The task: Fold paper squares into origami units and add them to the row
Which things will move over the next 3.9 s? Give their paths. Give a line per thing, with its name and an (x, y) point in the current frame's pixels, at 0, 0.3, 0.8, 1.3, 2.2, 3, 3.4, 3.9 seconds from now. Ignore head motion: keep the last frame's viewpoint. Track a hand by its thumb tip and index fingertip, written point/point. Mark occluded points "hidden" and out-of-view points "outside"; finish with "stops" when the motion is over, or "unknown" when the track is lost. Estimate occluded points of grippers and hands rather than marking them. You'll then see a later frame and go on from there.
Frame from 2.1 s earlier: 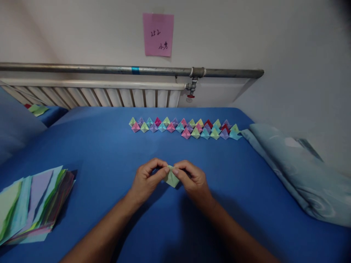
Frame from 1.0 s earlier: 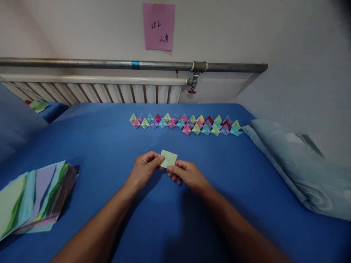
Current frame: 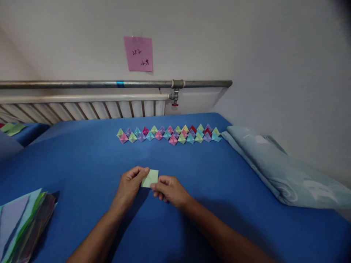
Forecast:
light green folded paper: (150, 178) (150, 179) (150, 180) (155, 190) (156, 192) stops
left hand: (151, 167)/(149, 177) (151, 168)/(148, 177) (153, 169)/(149, 178) (159, 177)/(154, 185) (155, 181)/(158, 184) (151, 197)/(157, 191) (154, 197)/(156, 194) (154, 195)/(156, 191)
right hand: (150, 185)/(154, 190) (150, 185)/(154, 190) (151, 184)/(154, 186) (160, 182)/(159, 178) (162, 185)/(157, 188) (167, 196)/(156, 193) (165, 194)/(160, 194) (163, 191)/(161, 194)

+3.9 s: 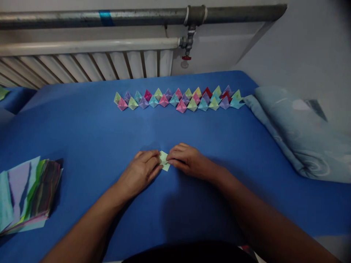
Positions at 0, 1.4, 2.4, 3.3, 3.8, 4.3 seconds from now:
left hand: (160, 165)/(162, 161) (160, 159)/(159, 158) (159, 157)/(161, 156) (159, 154)/(158, 155) (159, 158)/(162, 154) (157, 159)/(161, 154)
right hand: (170, 161)/(167, 164) (168, 157)/(164, 155) (168, 155)/(166, 158) (167, 154)/(168, 157) (169, 155)/(170, 155) (173, 154)/(172, 155)

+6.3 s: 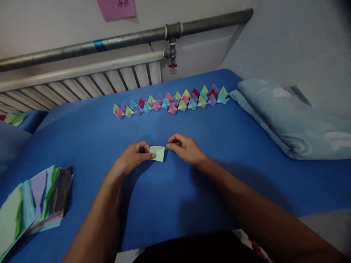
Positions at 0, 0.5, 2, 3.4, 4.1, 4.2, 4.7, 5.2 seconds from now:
left hand: (156, 156)/(149, 154) (155, 150)/(151, 149) (156, 158)/(161, 157) (156, 158)/(163, 158) (158, 159)/(164, 153) (159, 158)/(164, 153) (159, 154)/(161, 155) (159, 153)/(160, 154)
right hand: (166, 145)/(168, 145) (159, 150)/(163, 153) (169, 159)/(161, 157) (169, 162)/(163, 161) (169, 159)/(168, 160) (169, 158)/(169, 160) (166, 154)/(168, 157) (167, 154)/(166, 153)

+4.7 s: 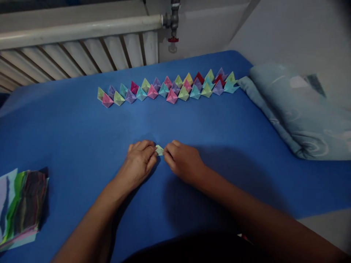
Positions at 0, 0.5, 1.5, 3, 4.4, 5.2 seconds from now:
left hand: (156, 152)/(158, 152) (155, 150)/(157, 152) (147, 153)/(152, 151) (151, 155)/(156, 154) (149, 161)/(156, 154) (160, 152)/(162, 151)

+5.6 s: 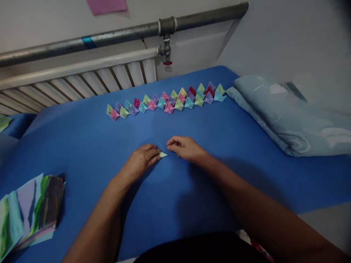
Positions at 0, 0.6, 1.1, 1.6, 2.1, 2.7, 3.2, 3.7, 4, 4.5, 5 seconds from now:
light green folded paper: (162, 154) (154, 151) (156, 154) (152, 151) (158, 158) (160, 154) (160, 155) (160, 159) (162, 160) (166, 165) (166, 165)
left hand: (160, 157)/(163, 154) (154, 151)/(158, 149) (155, 151)/(155, 150) (154, 152)/(151, 144) (161, 161)/(158, 146) (163, 159)/(159, 166) (160, 155)/(158, 163) (152, 153)/(153, 152) (155, 165)/(164, 161) (161, 169)/(166, 167) (161, 171)/(163, 168)
right hand: (168, 147)/(166, 148) (156, 154)/(158, 152) (158, 151)/(154, 150) (160, 153)/(152, 153) (156, 153)/(157, 154) (159, 148)/(160, 153) (158, 150)/(160, 154) (162, 159)/(161, 152) (163, 159)/(162, 152) (172, 159)/(168, 163) (171, 168)/(167, 169)

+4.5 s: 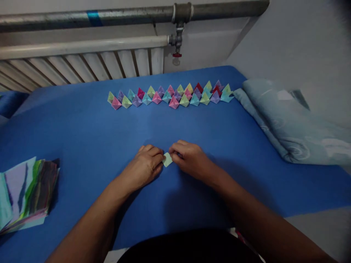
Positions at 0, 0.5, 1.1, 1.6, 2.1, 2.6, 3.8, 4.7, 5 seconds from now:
left hand: (162, 164)/(166, 161) (162, 165)/(164, 163) (164, 161)/(164, 160) (164, 158)/(162, 160) (163, 156)/(162, 159) (163, 155)/(160, 158) (161, 155)/(154, 159) (166, 156)/(169, 153) (165, 157)/(168, 156)
right hand: (174, 155)/(170, 158) (172, 163)/(168, 164) (172, 159)/(171, 164) (173, 157)/(172, 161) (172, 156)/(172, 161) (171, 156)/(172, 160) (167, 155)/(171, 153) (169, 156)/(171, 153) (172, 147)/(173, 143)

